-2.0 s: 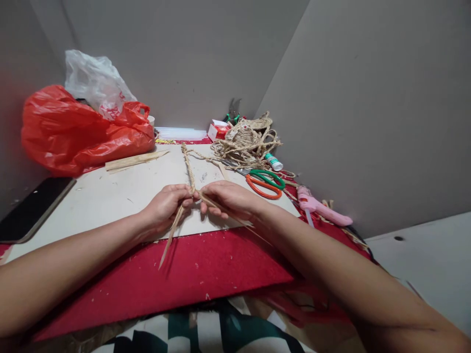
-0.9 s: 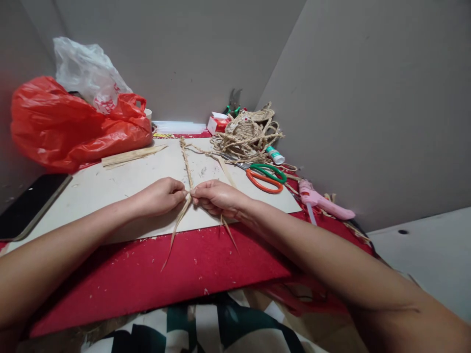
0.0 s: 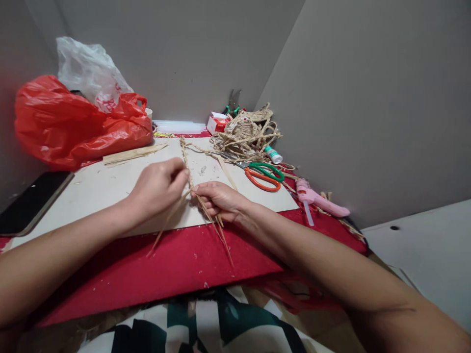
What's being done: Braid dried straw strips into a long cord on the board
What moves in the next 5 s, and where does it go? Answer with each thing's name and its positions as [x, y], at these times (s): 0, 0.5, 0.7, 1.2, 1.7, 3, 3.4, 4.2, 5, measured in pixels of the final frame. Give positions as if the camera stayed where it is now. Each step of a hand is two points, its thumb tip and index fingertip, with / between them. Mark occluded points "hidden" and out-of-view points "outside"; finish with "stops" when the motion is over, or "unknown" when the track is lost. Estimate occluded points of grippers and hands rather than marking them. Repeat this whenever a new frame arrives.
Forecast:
left hand: [192, 184]/[190, 189] [195, 193]/[193, 201] [195, 190]/[195, 198] [192, 188]/[193, 197] [192, 190]/[192, 197] [191, 188]/[190, 187] [192, 185]/[186, 187] [194, 192]/[190, 191] [192, 190]/[188, 195]
right hand: [190, 193]/[196, 197] [191, 194]/[195, 202] [194, 193]/[197, 200] [194, 191]/[199, 196] [190, 191]/[193, 199] [190, 189]/[190, 195] [190, 185]/[193, 192] [189, 187]/[196, 197] [199, 174]/[198, 179]

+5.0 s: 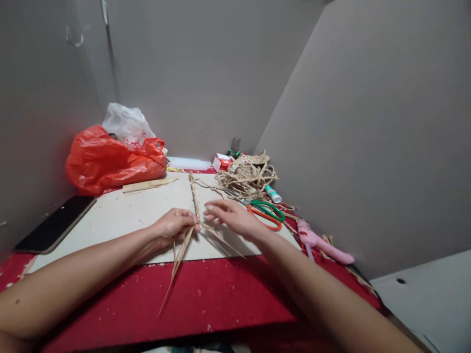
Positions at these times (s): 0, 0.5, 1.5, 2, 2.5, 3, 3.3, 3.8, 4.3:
left hand: [202, 220]/[198, 224] [201, 223]/[200, 222] [207, 239]/[207, 227] [204, 224]/[202, 231] [203, 224]/[200, 231] [205, 227]/[195, 231] [206, 222]/[198, 228] [205, 225]/[201, 234] [206, 226]/[198, 234]
right hand: [209, 206]/[207, 210] [197, 220]/[203, 230] [199, 227]/[207, 232] [200, 226]/[207, 231] [200, 228]/[204, 232] [198, 230]/[204, 236] [201, 224]/[203, 232] [205, 225]/[206, 238] [202, 235]/[202, 246]

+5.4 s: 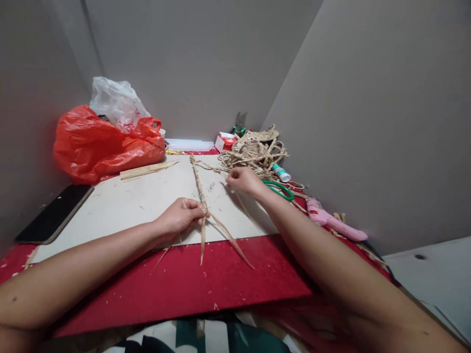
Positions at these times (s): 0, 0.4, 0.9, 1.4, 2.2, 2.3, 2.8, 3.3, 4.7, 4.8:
dried straw strip: [241, 201] [242, 260] [222, 261] [218, 262] hidden hidden hidden hidden hidden hidden
left hand: [210, 211]/[205, 220] [211, 210]/[205, 220] [211, 210]/[206, 221] [211, 212]/[208, 222] [210, 206]/[204, 217] [210, 208]/[205, 219] [202, 214]/[201, 225] [200, 224]/[205, 227] [209, 213]/[202, 220] [208, 214]/[200, 219]
right hand: [227, 181]/[229, 183] [214, 216]/[219, 221] [210, 214]/[210, 215] [209, 213]/[211, 218] [203, 205]/[203, 220] [202, 205]/[206, 224] [203, 212]/[203, 221] [201, 216]/[212, 220] [204, 217]/[212, 225] [206, 218]/[213, 225]

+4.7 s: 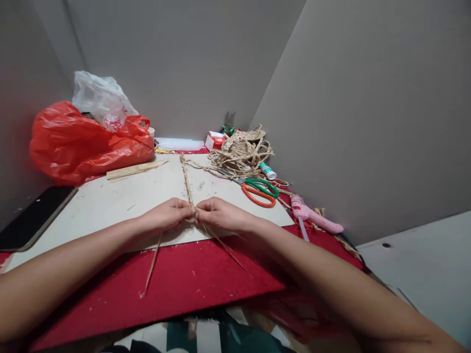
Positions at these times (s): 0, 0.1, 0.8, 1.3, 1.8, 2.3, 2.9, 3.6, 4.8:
left hand: [197, 213]/[189, 220] [196, 213]/[188, 219] [194, 213]/[187, 221] [195, 216]/[191, 224] [196, 219]/[189, 226] [202, 212]/[192, 221] [196, 217]/[198, 226] [194, 232]/[192, 228] [181, 190]/[179, 197]

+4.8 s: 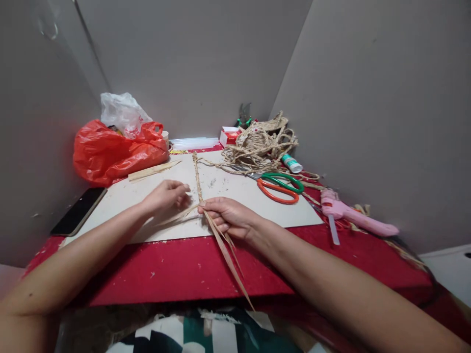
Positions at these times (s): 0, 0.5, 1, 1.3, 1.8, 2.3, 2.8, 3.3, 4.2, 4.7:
left hand: [188, 187]/[187, 194] [200, 209]/[199, 218] [205, 211]/[202, 220] [205, 212]/[203, 220] [205, 208]/[199, 218] [203, 208]/[201, 214] [205, 211]/[200, 217] [204, 209]/[204, 217] [206, 211]/[205, 219] [206, 209]/[200, 218]
right hand: [199, 208]/[202, 213] [199, 213]/[202, 219] [206, 214]/[203, 223] [208, 215]/[213, 225] [200, 216]/[203, 231] [227, 235]/[225, 238] [220, 206]/[218, 206] [213, 216]/[213, 213] [211, 214]/[212, 220] [214, 198]/[219, 209]

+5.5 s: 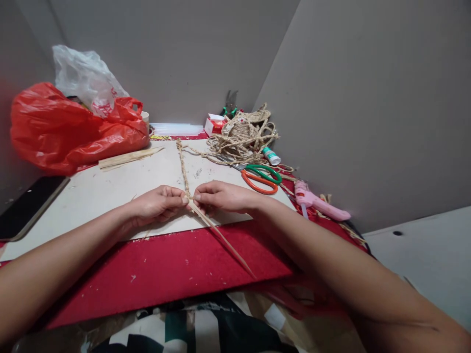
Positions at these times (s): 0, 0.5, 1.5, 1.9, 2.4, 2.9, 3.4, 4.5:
left hand: [191, 202]/[190, 210] [194, 206]/[193, 216] [197, 202]/[188, 214] [194, 207]/[191, 216] [184, 207]/[181, 217] [191, 244]/[190, 246] [188, 204]/[187, 214] [185, 219]/[186, 223]
right hand: [193, 201]/[197, 208] [194, 207]/[196, 218] [191, 198]/[193, 205] [183, 203]/[196, 215] [189, 204]/[194, 213] [184, 210]/[187, 216] [185, 207]/[190, 214] [183, 205]/[197, 217]

